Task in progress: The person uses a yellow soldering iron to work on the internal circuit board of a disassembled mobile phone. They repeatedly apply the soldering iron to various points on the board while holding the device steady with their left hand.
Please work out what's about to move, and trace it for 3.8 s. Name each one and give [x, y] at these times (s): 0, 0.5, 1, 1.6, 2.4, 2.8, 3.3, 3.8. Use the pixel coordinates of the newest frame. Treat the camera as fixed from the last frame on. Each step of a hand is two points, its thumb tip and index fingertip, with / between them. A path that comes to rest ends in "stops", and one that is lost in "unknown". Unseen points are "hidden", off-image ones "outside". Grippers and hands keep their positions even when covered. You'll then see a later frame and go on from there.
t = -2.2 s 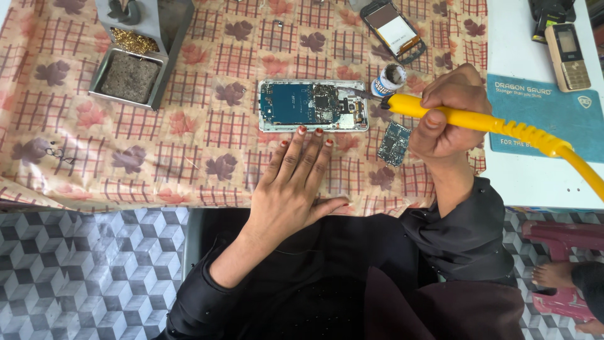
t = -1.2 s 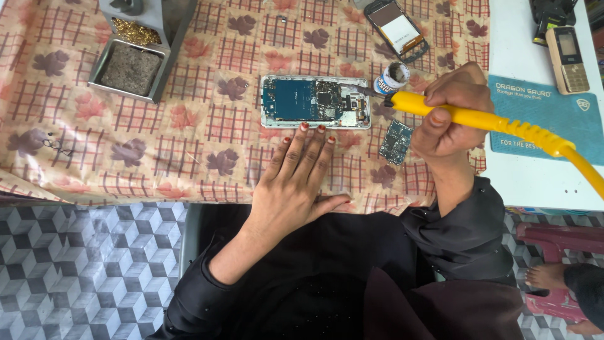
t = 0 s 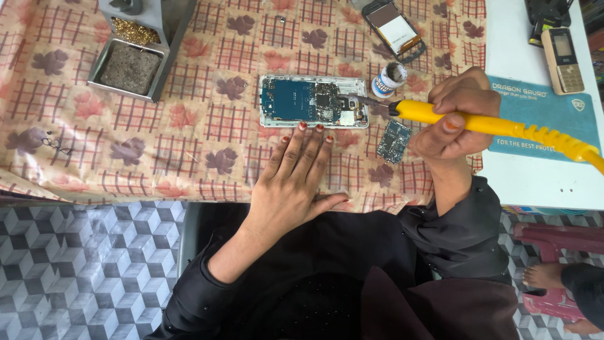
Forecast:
right hand: [448, 124]/[447, 101] [452, 127]/[451, 102] [454, 124]/[451, 100] [445, 116]/[446, 97] [451, 123]/[446, 98] [444, 125]/[439, 99] [435, 134]/[433, 105] [433, 130]/[434, 102]

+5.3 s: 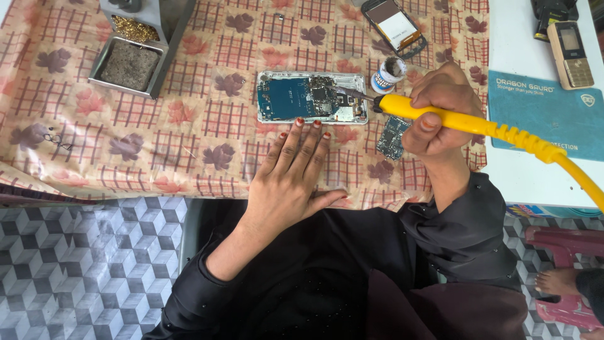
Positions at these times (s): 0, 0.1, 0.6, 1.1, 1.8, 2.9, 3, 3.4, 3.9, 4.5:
yellow soldering iron: [456, 120] [454, 122] [454, 148] [457, 152] [453, 166] [444, 165] stops
right hand: [422, 119]/[424, 94] [422, 118]/[423, 95] [429, 136]/[434, 115] [443, 142]/[440, 125] [440, 156]/[439, 140] [429, 160]/[433, 139] [429, 161]/[432, 139] stops

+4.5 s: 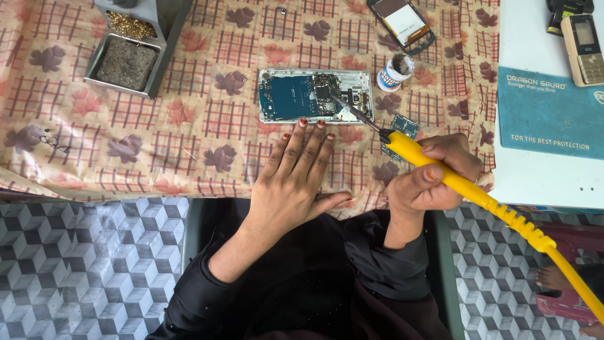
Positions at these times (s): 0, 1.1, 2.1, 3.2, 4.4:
left hand: [353, 198]/[326, 139] [352, 198]/[326, 138] [353, 198]/[326, 136] [352, 197]/[326, 131] [350, 200]/[339, 138]

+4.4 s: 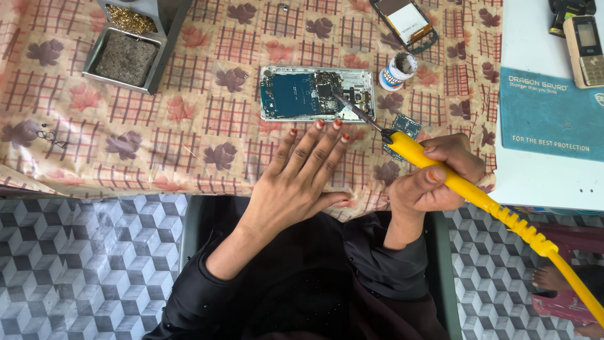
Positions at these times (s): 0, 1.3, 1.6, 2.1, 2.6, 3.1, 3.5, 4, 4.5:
left hand: [351, 200]/[342, 137] [357, 212]/[373, 167] [361, 208]/[374, 161] [363, 210]/[372, 159] [364, 208]/[362, 151] [364, 207]/[361, 151] [364, 205]/[360, 150] [367, 204]/[359, 145] [366, 200]/[353, 142]
right hand: [437, 171]/[444, 152] [433, 173]/[440, 153] [432, 175]/[441, 153] [433, 175]/[442, 153] [434, 177]/[441, 154] [428, 175]/[439, 151] [425, 173]/[435, 148] stops

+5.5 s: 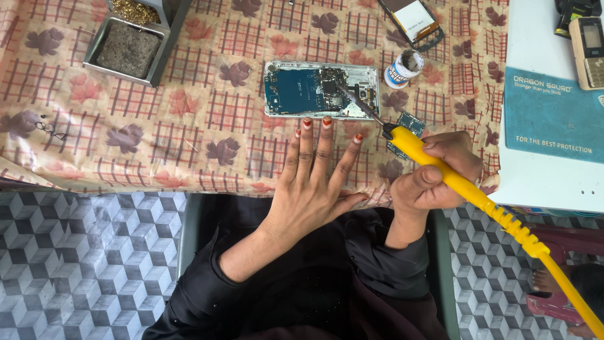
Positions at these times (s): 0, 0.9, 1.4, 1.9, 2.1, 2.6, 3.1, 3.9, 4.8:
yellow soldering iron: [446, 176] [445, 174] [437, 169] [436, 169] [435, 169] [436, 170] [435, 168] [431, 170] [300, 144]
left hand: [368, 199]/[356, 140] [367, 198]/[357, 138] [368, 197]/[357, 138] [368, 196]/[358, 137] [368, 196]/[359, 139] [356, 331]/[384, 286] [357, 337]/[400, 300] [355, 320]/[378, 267] [279, 152]/[261, 124]
right hand: [428, 173]/[441, 150] [428, 173]/[439, 148] [416, 162]/[431, 138] [414, 164]/[427, 139] [415, 164]/[426, 139] [415, 165]/[427, 139] [414, 164]/[427, 140] [408, 166]/[422, 139] [256, 146]/[282, 104]

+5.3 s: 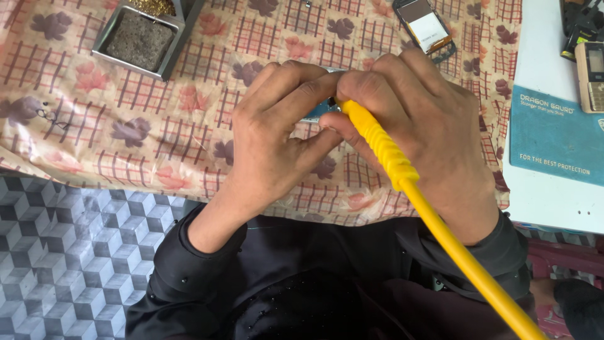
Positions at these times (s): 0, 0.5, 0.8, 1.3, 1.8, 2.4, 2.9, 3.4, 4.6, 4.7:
yellow soldering iron: [363, 121] [399, 103] [401, 99] [380, 117] [386, 113] [383, 117] [372, 123] [366, 132] [423, 136] [425, 135]
left hand: [344, 121]/[336, 83] [364, 107]/[351, 74] [362, 102]/[360, 67] [361, 107]/[358, 76] [370, 111]/[368, 79] [370, 115]/[369, 81] [363, 117]/[364, 86] [360, 121]/[363, 91] [393, 122]/[410, 96] [393, 122]/[406, 94]
right hand: [319, 115]/[354, 89] [411, 77]/[444, 63] [424, 74]/[439, 81] [412, 81]/[430, 84] [408, 80]/[427, 85] [399, 91]/[401, 72] [377, 121]/[383, 74] [381, 111]/[383, 73] [387, 129]/[411, 82] [393, 133]/[411, 87]

